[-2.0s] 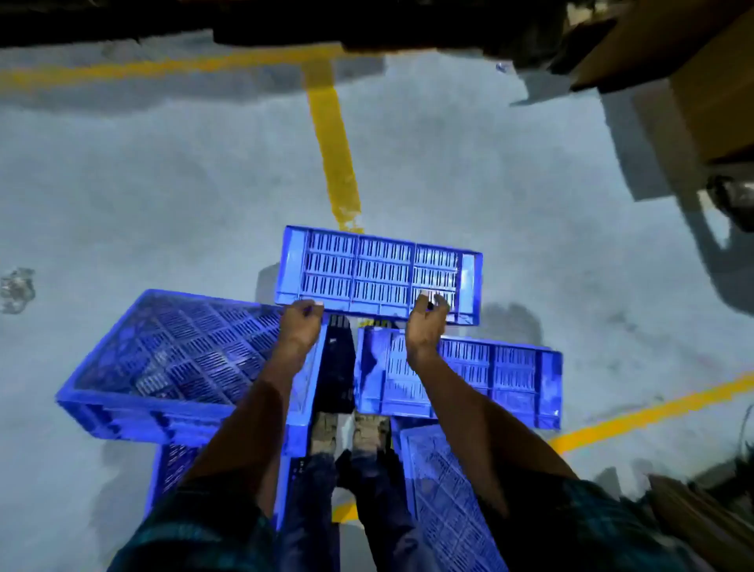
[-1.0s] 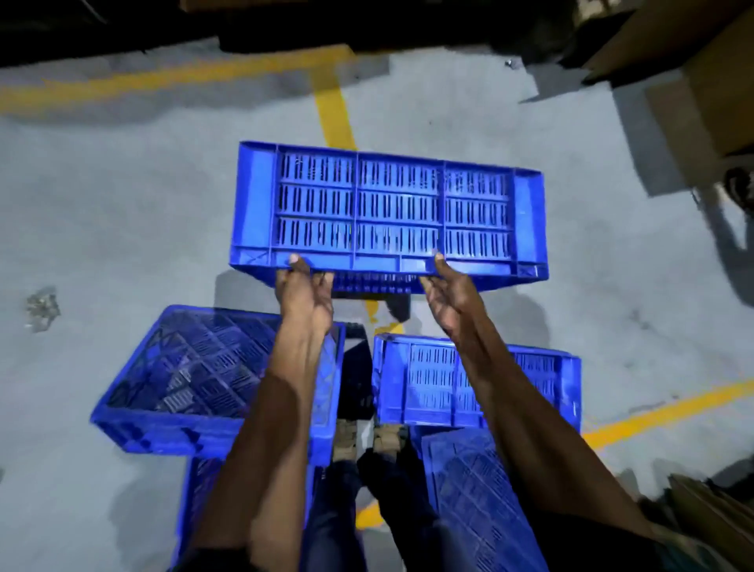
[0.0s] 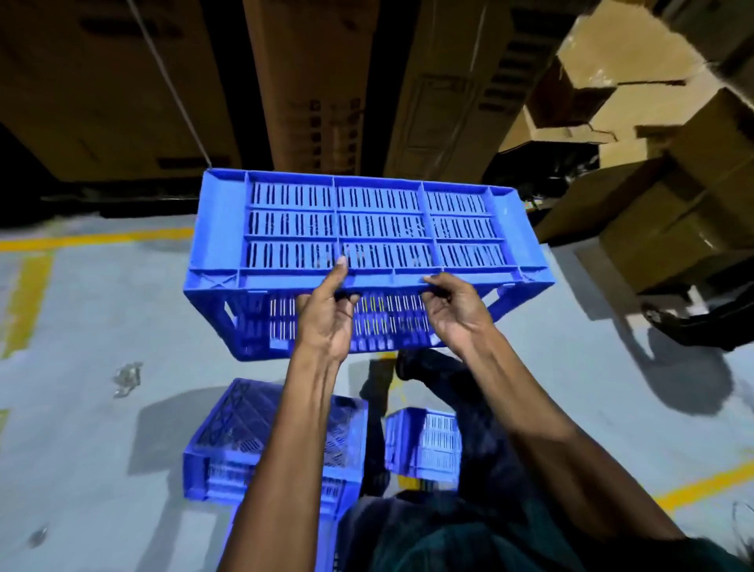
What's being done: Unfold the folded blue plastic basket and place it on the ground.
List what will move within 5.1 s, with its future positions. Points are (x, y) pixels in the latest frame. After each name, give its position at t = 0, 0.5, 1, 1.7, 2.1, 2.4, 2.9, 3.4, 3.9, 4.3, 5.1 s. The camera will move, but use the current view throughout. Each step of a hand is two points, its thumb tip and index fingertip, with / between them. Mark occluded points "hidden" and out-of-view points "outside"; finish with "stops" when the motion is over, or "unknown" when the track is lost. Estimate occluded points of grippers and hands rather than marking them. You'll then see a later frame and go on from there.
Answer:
blue slotted plastic basket: (369, 259) (385, 204) (391, 134) (356, 129) (363, 128) (369, 129) (378, 138) (387, 160) (366, 239) (345, 268) (344, 267)
left hand: (350, 265)/(343, 268) (387, 185)/(384, 186) (403, 85)/(379, 90) (322, 45)/(323, 43) (283, 92)/(298, 110) (289, 116)/(274, 129) (288, 104)/(279, 115) (300, 102)/(295, 115) (294, 198)/(287, 203) (288, 241)/(285, 243) (300, 243)/(286, 241)
right hand: (423, 282)/(437, 282) (437, 185)/(432, 186) (481, 152)/(498, 154) (466, 93)/(466, 117) (435, 58)/(453, 84) (467, 61)/(472, 93) (489, 74)/(490, 107) (487, 100)/(490, 132) (429, 190)/(433, 208) (396, 230)/(400, 241) (388, 239)/(395, 240)

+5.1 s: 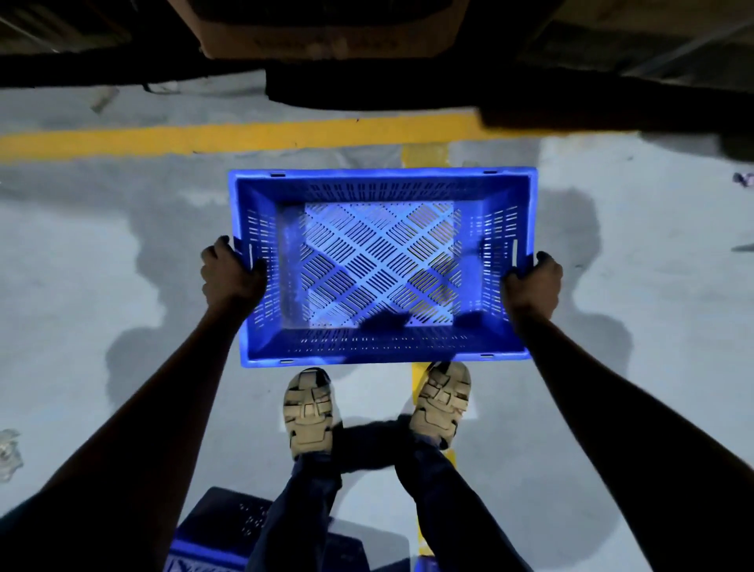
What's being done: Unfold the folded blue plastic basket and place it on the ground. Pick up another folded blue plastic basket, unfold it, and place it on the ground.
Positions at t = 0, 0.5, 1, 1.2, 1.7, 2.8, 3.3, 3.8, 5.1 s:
blue slotted plastic basket: (203, 560) (203, 560) (203, 560) (203, 560) (203, 560) (203, 560) (203, 560) outside outside
left hand: (263, 261)/(228, 246) (200, 396)/(184, 338) unknown
right hand: (511, 271)/(528, 262) (488, 390)/(528, 336) unknown

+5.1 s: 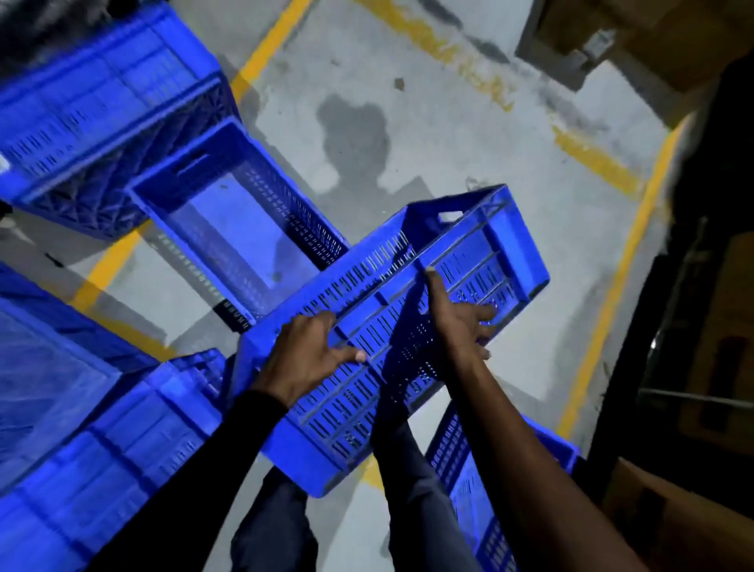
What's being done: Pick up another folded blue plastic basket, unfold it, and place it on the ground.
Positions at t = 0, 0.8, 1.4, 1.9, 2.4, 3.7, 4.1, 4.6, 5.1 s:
blue slotted plastic basket: (386, 330) (662, 544) outside outside outside outside outside outside outside
left hand: (367, 354)/(326, 339) outside outside outside unknown
right hand: (432, 270)/(486, 314) outside outside outside outside outside outside unknown

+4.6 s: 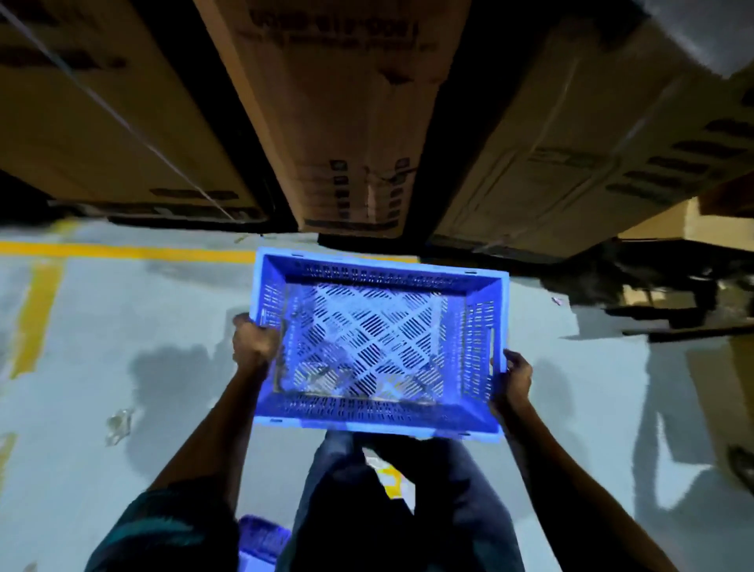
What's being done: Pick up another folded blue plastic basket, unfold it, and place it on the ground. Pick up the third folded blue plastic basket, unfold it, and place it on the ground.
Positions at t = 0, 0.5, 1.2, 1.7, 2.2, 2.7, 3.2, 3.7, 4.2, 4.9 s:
blue slotted plastic basket: (377, 344) (368, 312) (371, 311) (369, 312) (366, 314) (357, 319) stops
left hand: (273, 328)/(256, 326) (295, 304)/(279, 305) (303, 305)/(289, 302) (301, 310)/(289, 306) (317, 314)/(292, 310) (354, 359)/(347, 350) (399, 364)/(404, 344) outside outside outside

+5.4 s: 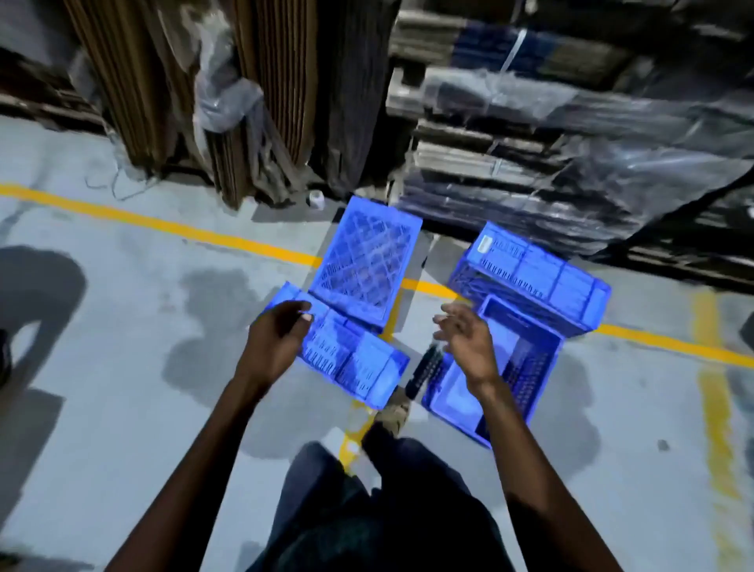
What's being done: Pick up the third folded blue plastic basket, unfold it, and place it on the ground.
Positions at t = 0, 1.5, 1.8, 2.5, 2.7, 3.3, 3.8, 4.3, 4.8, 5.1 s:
blue slotted plastic basket: (337, 347) (315, 364) (306, 351) (252, 297) (225, 278) (115, 407) outside outside outside outside
right hand: (444, 321)/(441, 313) (389, 334)/(388, 349) (359, 326)/(366, 330) (228, 315)/(261, 301) (182, 299)/(213, 266) (110, 498)/(88, 421) outside outside outside outside

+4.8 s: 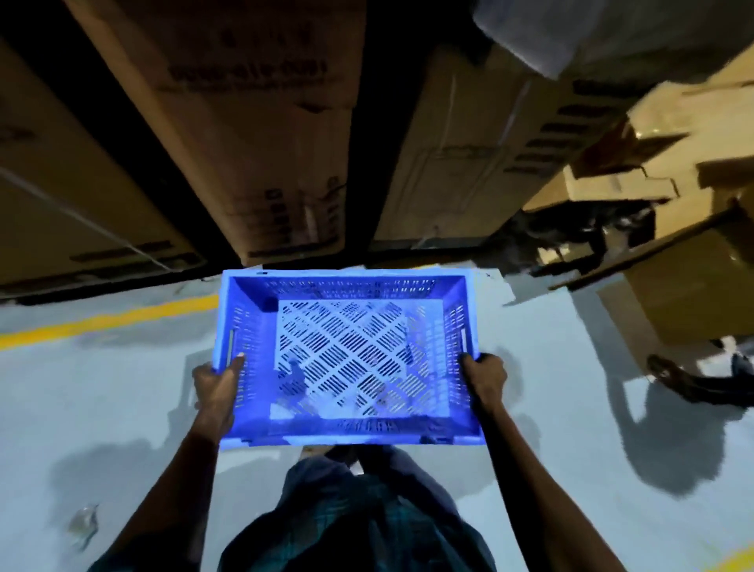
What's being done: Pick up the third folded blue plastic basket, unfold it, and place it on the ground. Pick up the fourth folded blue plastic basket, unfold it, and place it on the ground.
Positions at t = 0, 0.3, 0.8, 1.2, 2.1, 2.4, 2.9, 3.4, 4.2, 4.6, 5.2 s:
blue slotted plastic basket: (350, 357) (345, 328) (332, 320) (342, 323) (338, 349) (336, 324) (333, 320) (331, 318) (324, 364) stops
left hand: (245, 361)/(236, 377) (259, 340)/(252, 357) (258, 332)/(241, 347) (274, 336)/(249, 345) (267, 365)/(243, 379) (260, 341)/(240, 356) (269, 340)/(242, 346) (269, 350)/(241, 354) (218, 448)/(197, 435) outside outside
right hand: (462, 355)/(461, 373) (437, 320)/(442, 323) (419, 321)/(422, 320) (430, 321)/(429, 320) (426, 341)/(423, 339) (420, 312)/(421, 318) (420, 324)/(418, 315) (415, 331)/(418, 320) (322, 376)/(304, 363) (238, 528)/(214, 546) outside

